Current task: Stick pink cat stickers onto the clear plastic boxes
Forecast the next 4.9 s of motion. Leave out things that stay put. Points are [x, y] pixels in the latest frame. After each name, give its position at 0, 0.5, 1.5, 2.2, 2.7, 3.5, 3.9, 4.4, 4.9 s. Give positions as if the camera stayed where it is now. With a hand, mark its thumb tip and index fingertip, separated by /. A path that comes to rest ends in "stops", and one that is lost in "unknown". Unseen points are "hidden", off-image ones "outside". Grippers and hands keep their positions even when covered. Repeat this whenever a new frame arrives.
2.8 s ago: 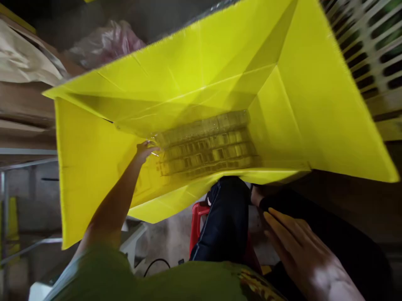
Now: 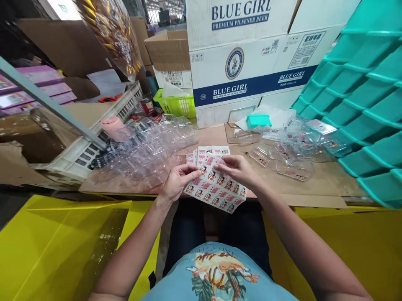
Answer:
clear plastic box: [177, 161] [177, 161] [177, 161] [181, 158] [202, 164] [212, 171] [215, 170] [213, 171] [209, 172]
sheet of pink cat stickers: [217, 184] [221, 177] [223, 171] [220, 167] stops
pink cat sticker: hidden hidden [222, 149] [232, 146] [236, 149] [217, 162] [217, 163] [215, 164] [213, 164]
left hand: [202, 173]/[200, 170] [209, 161]/[207, 161] [224, 153]/[229, 145] [195, 156]/[191, 160] [201, 153]/[204, 152] [216, 167]/[213, 161] [217, 168]/[217, 161] [217, 168]/[215, 161] [216, 168]/[213, 164]
right hand: [213, 164]/[224, 171] [213, 161]/[211, 160] [228, 156]/[225, 153] [239, 148]/[240, 148] [244, 157]/[241, 146] [228, 166]/[228, 166] [227, 165]/[227, 166] [225, 166]/[225, 167] [220, 165]/[222, 168]

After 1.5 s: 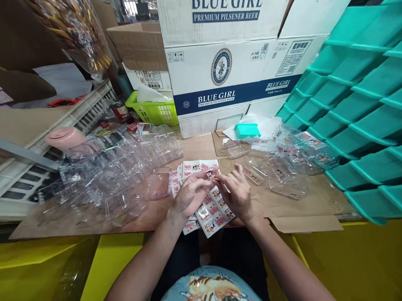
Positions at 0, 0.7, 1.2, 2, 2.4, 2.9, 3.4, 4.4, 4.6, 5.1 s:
clear plastic box: [158, 185] [162, 179] [188, 187] [199, 196] [202, 195] [201, 196] [196, 197] [300, 147] hidden hidden
pink cat sticker: [210, 175] [222, 173] [228, 181] [205, 195] [204, 195] [202, 195] [200, 196] hidden hidden hidden
left hand: [213, 182]/[219, 171] [178, 182]/[173, 187] [185, 181]/[188, 179] [204, 201]/[199, 191] [205, 202]/[205, 192] [205, 202]/[202, 192] [203, 203]/[200, 195] [202, 193]/[194, 175] [197, 194]/[192, 187] [194, 184]/[189, 180]
right hand: [218, 183]/[215, 180] [231, 177]/[232, 177] [238, 191]/[235, 182] [218, 202]/[218, 201] [217, 199]/[217, 199] [215, 198]/[215, 198] [209, 199]/[211, 200] [304, 148]/[317, 133] [261, 157]/[268, 139] [218, 177]/[221, 176]

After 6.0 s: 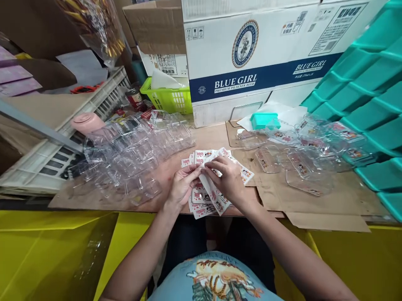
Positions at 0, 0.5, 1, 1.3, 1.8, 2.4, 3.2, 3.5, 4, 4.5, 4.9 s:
clear plastic box: [144, 191] [144, 191] [144, 191] [144, 191] [157, 187] [227, 175] [207, 189] [214, 191] [217, 190] stops
clear plastic box: hidden hidden hidden hidden [139, 193] [159, 177] [161, 179] stops
sheet of pink cat stickers: [223, 180] [216, 176] [213, 178] [210, 177] [198, 164] stops
pink cat sticker: [204, 166] [237, 152] [216, 160] [225, 142] [168, 152] [287, 145] [231, 192] [225, 196] [224, 189] stops
left hand: [203, 171]/[202, 166] [199, 170]/[199, 161] [218, 185]/[222, 163] [191, 195]/[192, 175] [140, 202]/[142, 199] [172, 190]/[179, 176] [216, 193]/[214, 179] [221, 196]/[221, 185] [223, 196]/[221, 188] [225, 196]/[225, 191] [226, 197]/[227, 192]
right hand: [205, 168]/[204, 169] [240, 148]/[239, 152] [228, 161]/[230, 159] [217, 166]/[223, 145] [154, 187]/[172, 152] [230, 187]/[278, 157] [239, 201]/[239, 195] [239, 201]/[236, 199] [237, 195]/[236, 192] [234, 197]/[233, 195] [233, 195]/[232, 194]

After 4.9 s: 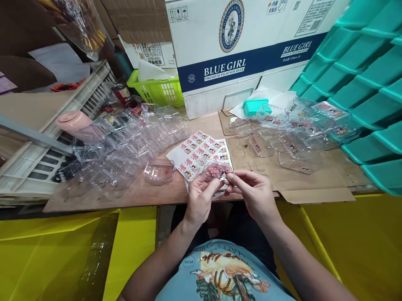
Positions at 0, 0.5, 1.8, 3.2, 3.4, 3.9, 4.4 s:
left hand: [223, 179]/[224, 174] [222, 180]/[221, 174] [206, 162]/[216, 164] [206, 165]/[217, 164] [205, 165]/[217, 165] [209, 167]/[217, 166] [216, 171]/[217, 167]
right hand: [229, 177]/[229, 177] [227, 174]/[226, 178] [227, 193]/[217, 188] [235, 180]/[234, 178] [235, 179]/[233, 176] [232, 179]/[231, 178] [232, 176]/[230, 180]

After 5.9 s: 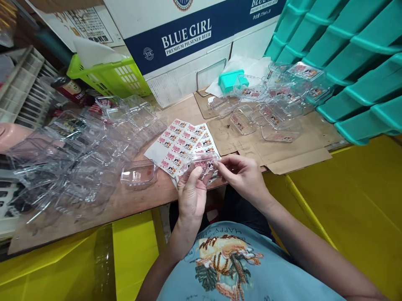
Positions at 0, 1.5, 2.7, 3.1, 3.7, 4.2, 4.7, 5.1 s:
clear plastic box: [139, 174] [139, 174] [139, 174] [139, 174] [139, 174] [139, 174] [136, 176] [159, 173]
sheet of pink cat stickers: [174, 147] [174, 145] [201, 156] [207, 154] [201, 154] stops
pink cat sticker: hidden hidden hidden [189, 152] [196, 146] [195, 143] [192, 155] [200, 156]
left hand: [203, 168]/[200, 163] [186, 155]/[187, 152] [189, 154]/[190, 155] [190, 158]/[192, 154] [198, 160]/[204, 144] [192, 173]/[181, 146] [145, 163]/[149, 175] [162, 173]/[165, 163]
right hand: [215, 165]/[216, 170] [247, 108]/[248, 101] [199, 148]/[192, 146] [194, 148]/[194, 153] [204, 149]/[197, 148] [210, 134]/[210, 135] [204, 158]/[199, 154] [213, 158]/[210, 154]

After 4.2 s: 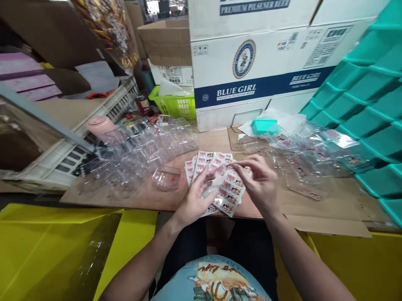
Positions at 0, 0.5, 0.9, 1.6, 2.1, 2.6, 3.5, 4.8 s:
clear plastic box: [166, 177] [163, 178] [185, 182] [205, 189] [204, 190] [204, 188] [202, 187] [236, 174]
pink cat sticker: [221, 169] [218, 177] [224, 180] [209, 188] [207, 188] [205, 187] [205, 187] [237, 186]
left hand: [212, 192]/[209, 167] [174, 170]/[173, 181] [189, 183]/[192, 176] [213, 193]/[212, 181] [214, 193]/[215, 188] [213, 192]/[215, 188] [204, 189]/[210, 187] [240, 186]/[243, 183]
right hand: [236, 165]/[236, 166] [226, 183]/[224, 178] [234, 185]/[233, 181] [223, 191]/[224, 189] [220, 191]/[221, 188] [219, 190]/[219, 187] [216, 190]/[216, 188] [247, 191]/[252, 160]

